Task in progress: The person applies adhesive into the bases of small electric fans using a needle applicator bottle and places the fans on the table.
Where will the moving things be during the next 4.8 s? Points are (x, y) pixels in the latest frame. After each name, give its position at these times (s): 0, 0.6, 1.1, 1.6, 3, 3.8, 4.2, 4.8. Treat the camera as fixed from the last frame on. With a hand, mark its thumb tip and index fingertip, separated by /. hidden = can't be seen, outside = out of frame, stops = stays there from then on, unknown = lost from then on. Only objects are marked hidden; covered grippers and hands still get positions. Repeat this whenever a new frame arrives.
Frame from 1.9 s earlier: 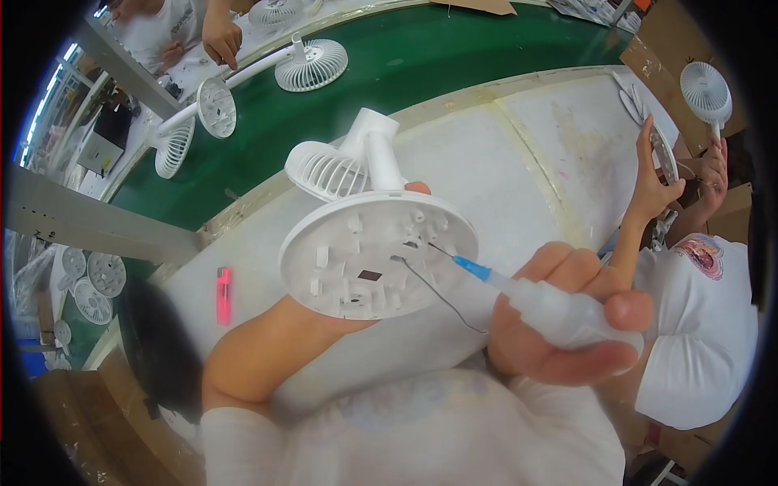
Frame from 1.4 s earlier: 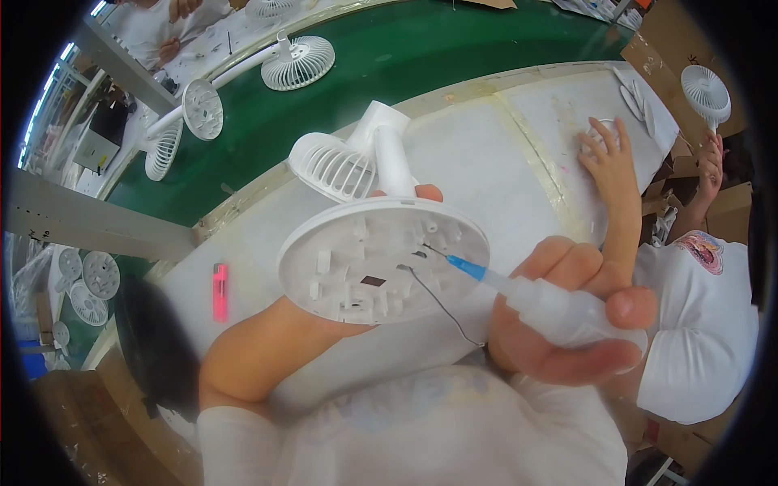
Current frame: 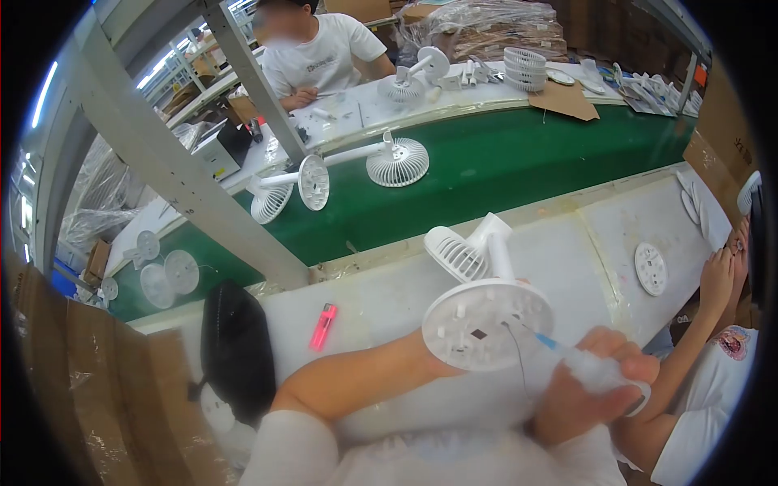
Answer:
glue bottle with blue needle tip: (592, 369) (569, 399) (553, 408) (536, 415) (559, 373) (578, 356) (587, 352) (598, 349)
small white desk fan: (484, 295) (463, 314) (439, 305) (432, 310) (486, 290) (517, 277) (520, 272) (535, 264)
left hand: (487, 284)/(517, 281) (478, 292)/(503, 293) (467, 286)/(489, 283) (473, 291)/(492, 294) (473, 298)/(498, 276) (499, 282)/(515, 259) (511, 281)/(522, 258) (484, 250)/(530, 243)
right hand: (631, 400)/(632, 361) (604, 441)/(612, 397) (584, 451)/(598, 404) (558, 460)/(574, 414) (568, 432)/(588, 376) (584, 411)/(608, 361) (588, 402)/(608, 359) (601, 400)/(627, 352)

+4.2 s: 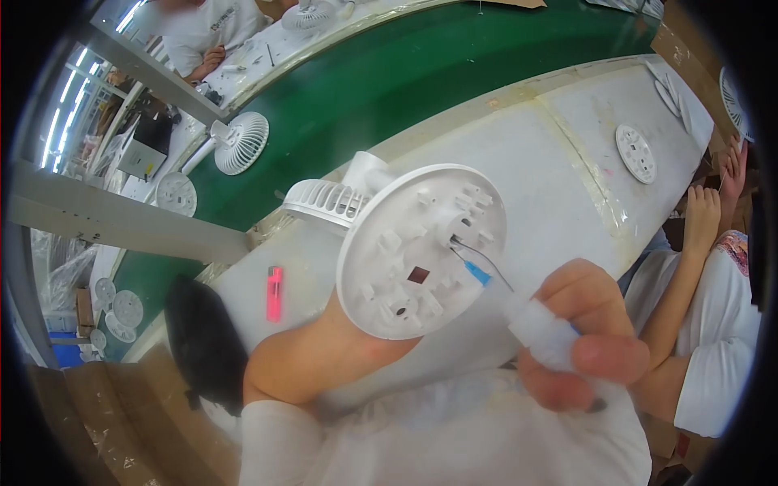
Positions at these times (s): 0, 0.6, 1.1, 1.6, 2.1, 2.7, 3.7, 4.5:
glue bottle with blue needle tip: (547, 337) (566, 329) (592, 300) (616, 270) (616, 245) (615, 236) (581, 265) (572, 270)
small white desk fan: (401, 237) (416, 225) (427, 208) (440, 198) (451, 191) (328, 89) (308, 97) (308, 97)
left hand: (418, 230)/(439, 186) (367, 193)/(441, 165) (416, 184)/(466, 160) (441, 181)/(474, 156) (465, 180)/(488, 160) (339, 51)/(365, 50) (523, 234)/(525, 222) (540, 213)/(542, 202)
right hand: (546, 413)/(579, 354) (568, 407)/(611, 343) unknown

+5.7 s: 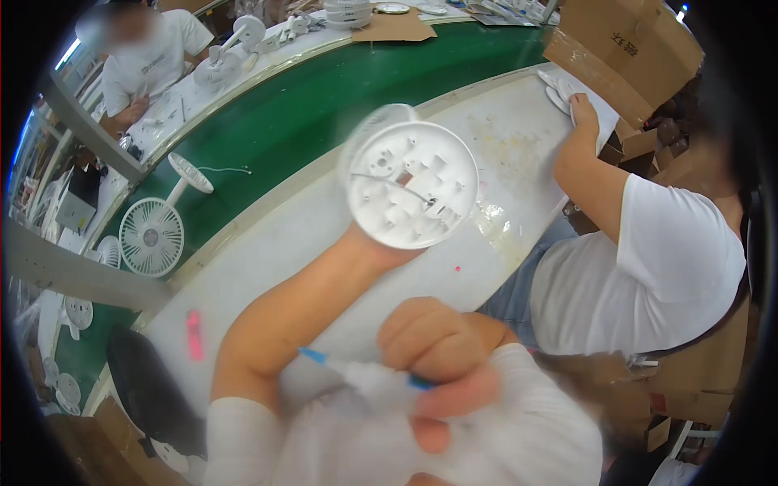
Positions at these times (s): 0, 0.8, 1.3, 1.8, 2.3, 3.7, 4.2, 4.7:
glue bottle with blue needle tip: (383, 385) (422, 272) (412, 264) (426, 253) (439, 236) (501, 179) (492, 182) (483, 180)
small white desk fan: (406, 177) (266, 193) (287, 189) (309, 175) (336, 159) (308, 121) (388, 88) (398, 79)
left hand: (410, 172)/(437, 159) (279, 207)/(309, 198) (295, 204)/(327, 192) (317, 198)/(346, 189) (334, 191)/(360, 182) (352, 121)/(383, 123) (367, 119)/(390, 141) (379, 114)/(399, 135)
right hand: (438, 449)/(420, 400) (477, 307)/(454, 252) (458, 301)/(445, 250) (476, 282)/(466, 229) (493, 262)/(474, 217) (551, 191)/(528, 162) (535, 217)/(523, 170) (519, 222)/(513, 167)

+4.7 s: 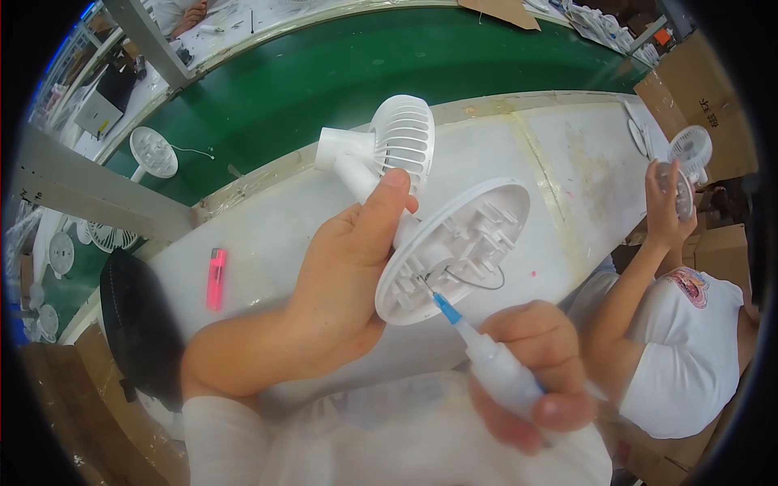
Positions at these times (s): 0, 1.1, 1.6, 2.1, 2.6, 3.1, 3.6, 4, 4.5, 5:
glue bottle with blue needle tip: (503, 375) (455, 417) (432, 429) (440, 431) (500, 399) (484, 397) (457, 414) (410, 454) (394, 484) (416, 484)
small white desk fan: (419, 213) (370, 224) (345, 235) (350, 231) (369, 236) (373, 248) (357, 261) (199, 120) (145, 172) (145, 172)
small white desk fan: (686, 164) (686, 164) (686, 164) (686, 164) (686, 164) (686, 164) (686, 164) (686, 164) (686, 164) (484, 200)
left hand: (394, 173)/(419, 209) (332, 193)/(375, 223) (305, 199)/(355, 228) (306, 192)/(358, 219) (327, 209)/(371, 205) (333, 226)/(377, 216) (309, 246)/(345, 226) (188, 113)/(210, 105) (319, 178)/(325, 181) (504, 212)/(511, 222)
right hand: (509, 457)/(552, 401) outside/(493, 456) outside/(466, 476) outside/(467, 463) (525, 484)/(554, 423) (528, 472)/(545, 412) (497, 469)/(503, 415) outside/(461, 485) outside outside

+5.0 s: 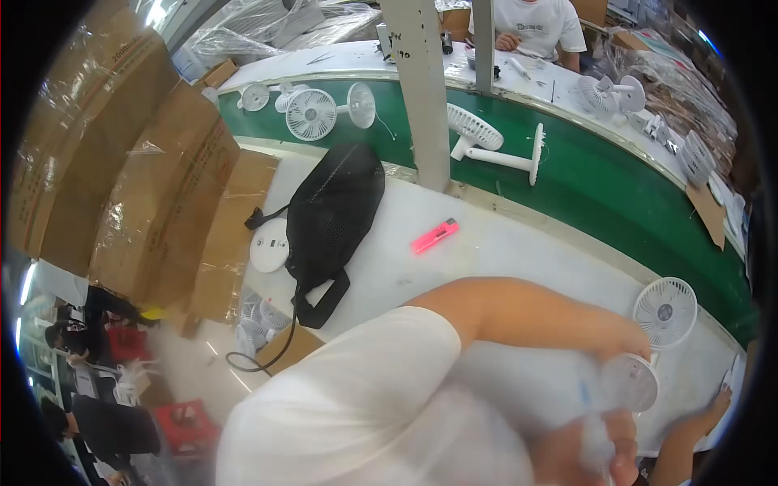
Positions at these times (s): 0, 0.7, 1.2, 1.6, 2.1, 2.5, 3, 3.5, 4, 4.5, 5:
glue bottle with blue needle tip: (596, 440) (654, 419) (670, 372) (659, 372) (665, 361) (662, 362) (664, 379) (622, 387) (620, 384) (624, 384) (633, 396)
small white desk fan: (652, 340) (610, 257) (597, 282) (596, 284) (591, 287) (585, 288) (582, 289) (564, 295) (560, 298) (554, 298) (551, 303)
left hand: (645, 361)/(642, 372) (621, 241)/(642, 260) (610, 266)/(627, 289) (609, 275)/(622, 299) (608, 275)/(621, 300) (607, 275)/(620, 300) (615, 268)/(631, 290) (600, 262)/(606, 289) (593, 267)/(603, 289) (590, 273)/(603, 287) (602, 270)/(609, 295)
right hand: (596, 477)/(615, 447) (642, 482)/(679, 437) (680, 424)/(693, 381) (682, 412)/(684, 378) (694, 386)/(688, 370) (691, 388)/(683, 373) (687, 412)/(686, 387) (599, 445)/(645, 406) (598, 440)/(644, 400) (602, 439)/(646, 402) (626, 449)/(656, 413)

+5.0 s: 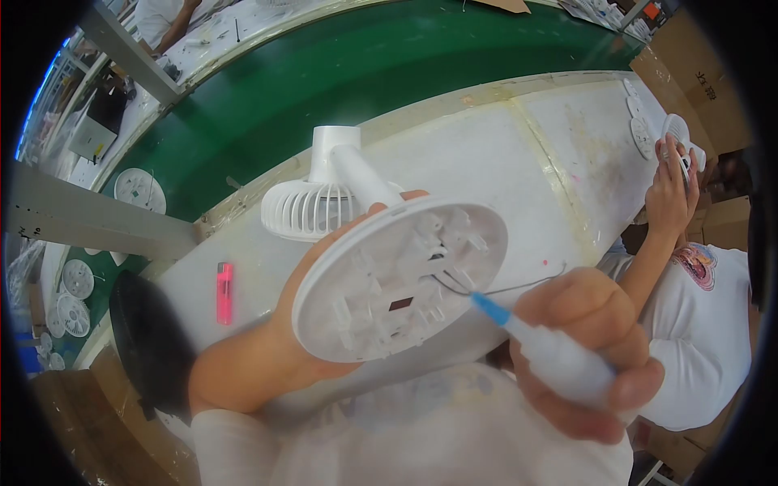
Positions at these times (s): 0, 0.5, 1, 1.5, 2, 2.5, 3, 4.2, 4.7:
glue bottle with blue needle tip: (565, 364) (580, 334) (611, 353) (629, 338) (638, 317) (594, 308) (563, 355) (525, 294) (510, 300)
small white desk fan: (379, 245) (385, 245) (393, 223) (230, 108) (196, 158) stops
left hand: (374, 211)/(424, 210) (397, 209)/(435, 213) (409, 191)/(445, 187) (270, 74)/(278, 77) (366, 216)/(365, 210) outside outside unknown
right hand: (593, 448)/(620, 385) (625, 419)/(636, 346) (625, 433)/(660, 364) (600, 410)/(643, 344) (601, 354)/(644, 299) (602, 308)/(618, 259) (551, 352)/(576, 320) (491, 287)/(515, 267) (478, 285)/(498, 270)

